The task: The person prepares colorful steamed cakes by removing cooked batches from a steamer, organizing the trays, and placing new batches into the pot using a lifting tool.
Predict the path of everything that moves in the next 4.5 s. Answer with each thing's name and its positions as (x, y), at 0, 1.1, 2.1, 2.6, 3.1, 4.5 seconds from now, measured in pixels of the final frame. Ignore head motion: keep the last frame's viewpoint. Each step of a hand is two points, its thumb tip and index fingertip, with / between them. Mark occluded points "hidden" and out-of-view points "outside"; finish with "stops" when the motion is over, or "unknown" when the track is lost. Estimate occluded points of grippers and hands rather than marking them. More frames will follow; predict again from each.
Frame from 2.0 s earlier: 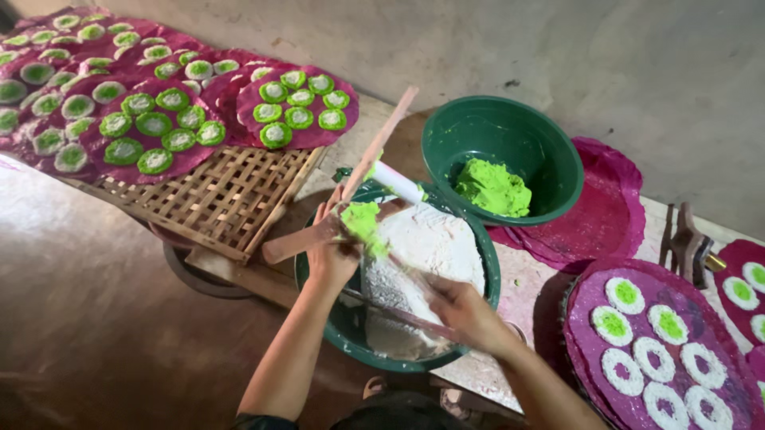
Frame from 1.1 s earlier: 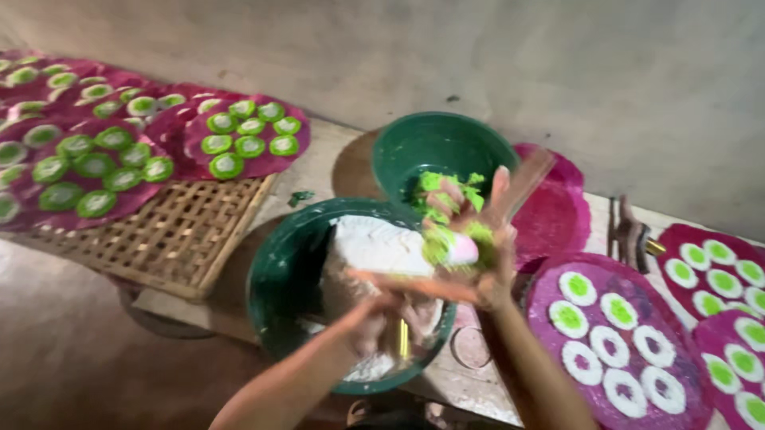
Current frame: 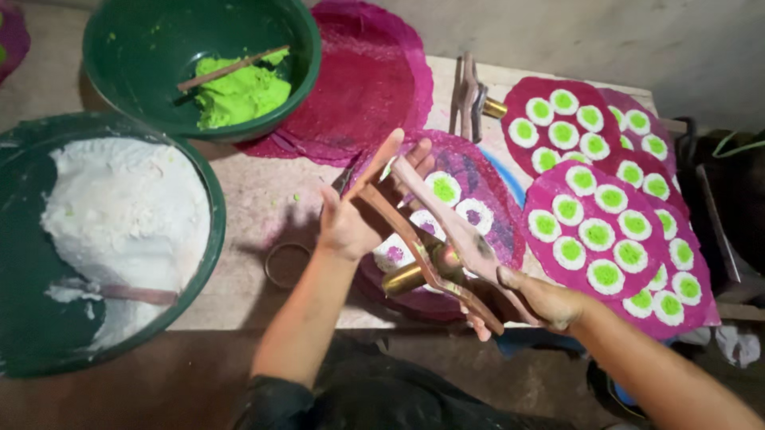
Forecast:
wooden dough press with brass cylinder: (440, 245) (441, 228) (469, 217) (460, 204) (512, 211) (513, 194)
left hand: (323, 195)/(397, 141) (385, 158)/(397, 167) (416, 139)/(433, 156) (403, 141)/(419, 156) (467, 133)/(477, 149) (470, 129)/(475, 143)
right hand: (500, 269)/(461, 304) (491, 252)/(476, 294) (511, 249)/(502, 286) (493, 227)/(497, 257) (554, 246)/(545, 286) (539, 219)/(535, 235)

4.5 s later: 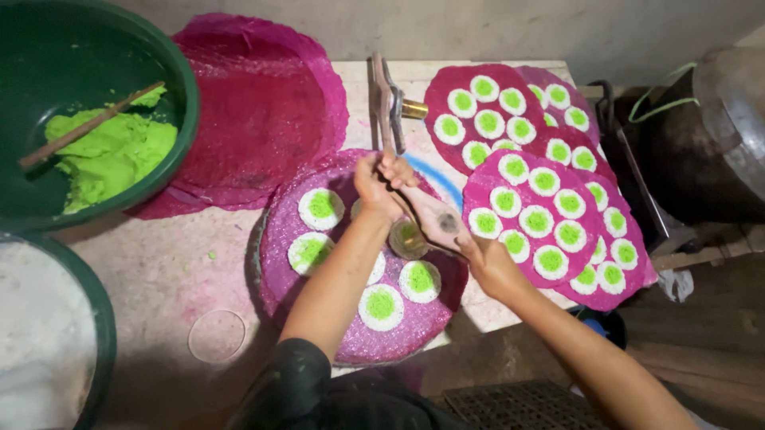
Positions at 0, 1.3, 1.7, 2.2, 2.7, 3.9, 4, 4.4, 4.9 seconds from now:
wooden dough press with brass cylinder: (428, 217) (416, 165) (256, 125) (247, 129) (247, 129) hidden hidden hidden hidden
domed metal pot lid: (735, 107) (735, 107) (735, 107) (735, 107) (735, 107) outside outside outside outside
left hand: (374, 153)/(382, 167) (310, 265)/(304, 242) (210, 336)/(209, 315) (242, 314)/(251, 295) (493, 332)/(501, 323) (546, 264)/(544, 252) (550, 263)/(546, 251) (622, 273)/(617, 259) (710, 261)/(707, 246)
right hand: (461, 237)/(463, 250) (432, 218)/(423, 229) (238, 151)/(259, 146) (431, 258)/(438, 240) (613, 370)/(613, 360) outside outside outside outside

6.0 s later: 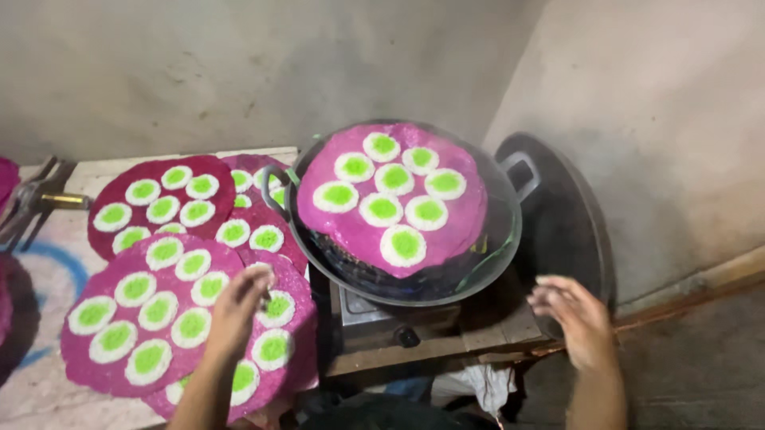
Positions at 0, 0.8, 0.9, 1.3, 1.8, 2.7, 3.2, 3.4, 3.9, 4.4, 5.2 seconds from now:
dark steamer basket with string handles: (392, 227) (392, 227) (392, 227) (392, 227) (392, 227) (393, 226) (400, 233) (395, 218) (176, 299) outside outside
pink sheet with nine white-rimmed cakes: (392, 195) (392, 195) (392, 195) (392, 195) (392, 195) (396, 200) (393, 173) (378, 153) (146, 218) outside outside
left hand: (264, 285)/(270, 272) (208, 278)/(215, 269) (210, 286)/(217, 274) (221, 266)/(230, 267) (260, 202)/(281, 219) (298, 108)/(302, 115) (254, 30)/(266, 47) outside outside unknown
right hand: (551, 293)/(541, 279) (537, 335)/(531, 324) (530, 338)/(526, 326) (535, 329)/(532, 318) (499, 234)/(514, 229) (498, 214)/(501, 218) (520, 154)/(515, 160) (524, 119)/(521, 130) (328, 71)/(327, 81) outside outside

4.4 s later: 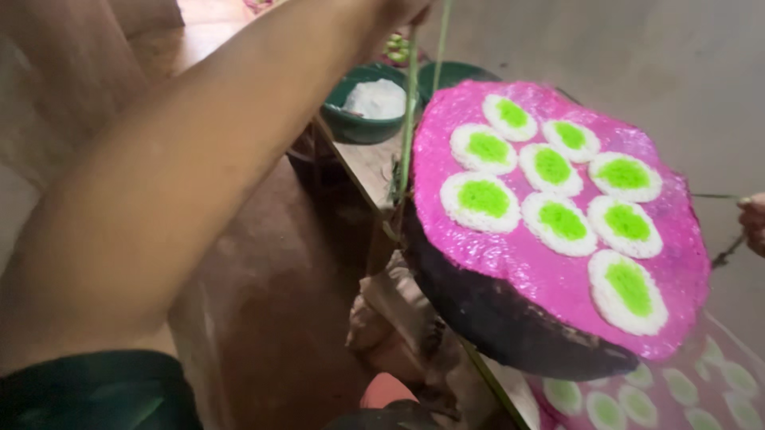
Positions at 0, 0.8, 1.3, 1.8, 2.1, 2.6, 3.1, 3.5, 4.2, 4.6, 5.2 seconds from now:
dark steamer basket with string handles: (544, 257) (316, 90) outside outside outside (294, 46) (289, 52) stops
pink sheet with nine white-rimmed cakes: (558, 209) (323, 83) (279, 6) outside (285, 6) (310, 67) (307, 74) (314, 80) (298, 54) (297, 24) (283, 41)
left hand: outside/(445, 44) outside outside outside outside outside (251, 33)/(252, 29) (282, 42)/(292, 38) (281, 15)/(282, 14) outside (283, 31)/(287, 33)
right hand: (733, 206)/(723, 212) (454, 105)/(445, 109) (379, 38)/(371, 39) (350, 8)/(348, 11) (340, 31)/(349, 35) (349, 84)/(354, 91) (305, 88)/(310, 90) (349, 71)/(355, 72) (339, 42)/(344, 44) (337, 6)/(340, 12) (330, 66)/(337, 67)

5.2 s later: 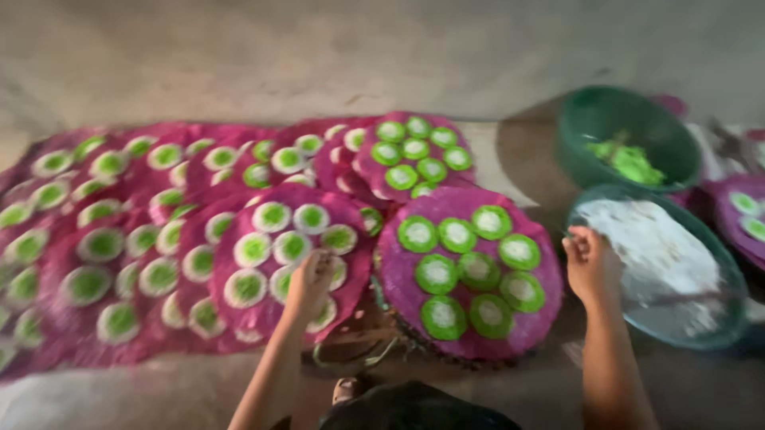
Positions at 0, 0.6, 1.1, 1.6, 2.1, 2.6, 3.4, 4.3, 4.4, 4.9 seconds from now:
pink sheet with green-rimmed cakes: (469, 272) (481, 268) (398, 180) (319, 185) stops
dark woven lattice tray: hidden hidden (462, 276) (462, 276) (467, 274) (607, 188) (662, 203) stops
small blue plastic cup: hidden hidden hidden hidden hidden (522, 210) (501, 209) (483, 276) (491, 325) (691, 359)
small magenta plastic cup: hidden hidden hidden hidden hidden hidden (407, 227) (472, 274) (507, 288) (687, 359)
small dark purple plastic cup: hidden hidden hidden hidden hidden (487, 335) (487, 335) (487, 335) (487, 335) (673, 358)
left hand: (334, 262)/(331, 253) (401, 240)/(394, 237) (283, 138)/(283, 137) (324, 263)/(325, 252) (391, 279)/(382, 268) (447, 221)/(447, 202) (322, 318)/(315, 300) (339, 297)/(338, 282) (348, 294)/(349, 279) (363, 277)/(364, 263)
right hand: (559, 241)/(567, 231) (562, 257)/(571, 255) (483, 135)/(486, 134) (545, 249)/(554, 239) (553, 285)/(569, 275) (701, 248)/(694, 247) (488, 204)/(503, 177) (463, 291)/(460, 259) (470, 339)/(468, 292) (665, 372)/(689, 345)

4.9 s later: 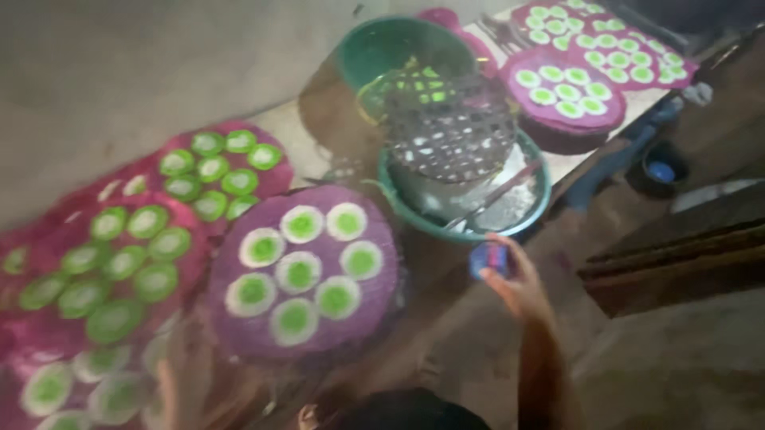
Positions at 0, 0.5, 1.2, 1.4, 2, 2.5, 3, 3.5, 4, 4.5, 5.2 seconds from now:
pale purple sheet with eight cakes: (304, 272) (304, 272) (304, 272) (306, 269) (201, 279) outside (23, 408) stops
dark woven lattice tray: hidden hidden hidden hidden (110, 415) (110, 415) (287, 285) (361, 159) (440, 116) stops
small blue plastic cup: (488, 260) (546, 169) (536, 167) stops
small mint green plastic cup: hidden hidden hidden hidden hidden hidden hidden (231, 289) (246, 290) (322, 350) (490, 213)
small violet plastic cup: hidden hidden hidden hidden hidden hidden hidden hidden (337, 204) (334, 236) (488, 211)
small dark blue plastic cup: hidden hidden hidden hidden hidden hidden hidden (321, 351) (321, 351) (326, 356) (488, 217)
left hand: (206, 340)/(201, 325) (221, 337)/(206, 337) (201, 339)/(191, 328) (223, 319)/(207, 298) (60, 355)/(44, 325) outside (233, 327)/(222, 309) (198, 312)/(190, 297) (264, 298)/(226, 277) (328, 371)/(307, 323) (322, 318)/(289, 285)
right hand: (483, 278)/(490, 245) (526, 174)/(550, 148) (442, 187)/(434, 179) (363, 208)/(366, 200) (264, 190)/(268, 188) (213, 255)/(200, 239) (403, 248)/(411, 238) (456, 177)/(450, 173) (355, 205)/(358, 176) (340, 249)/(330, 218) (472, 235)/(491, 196)

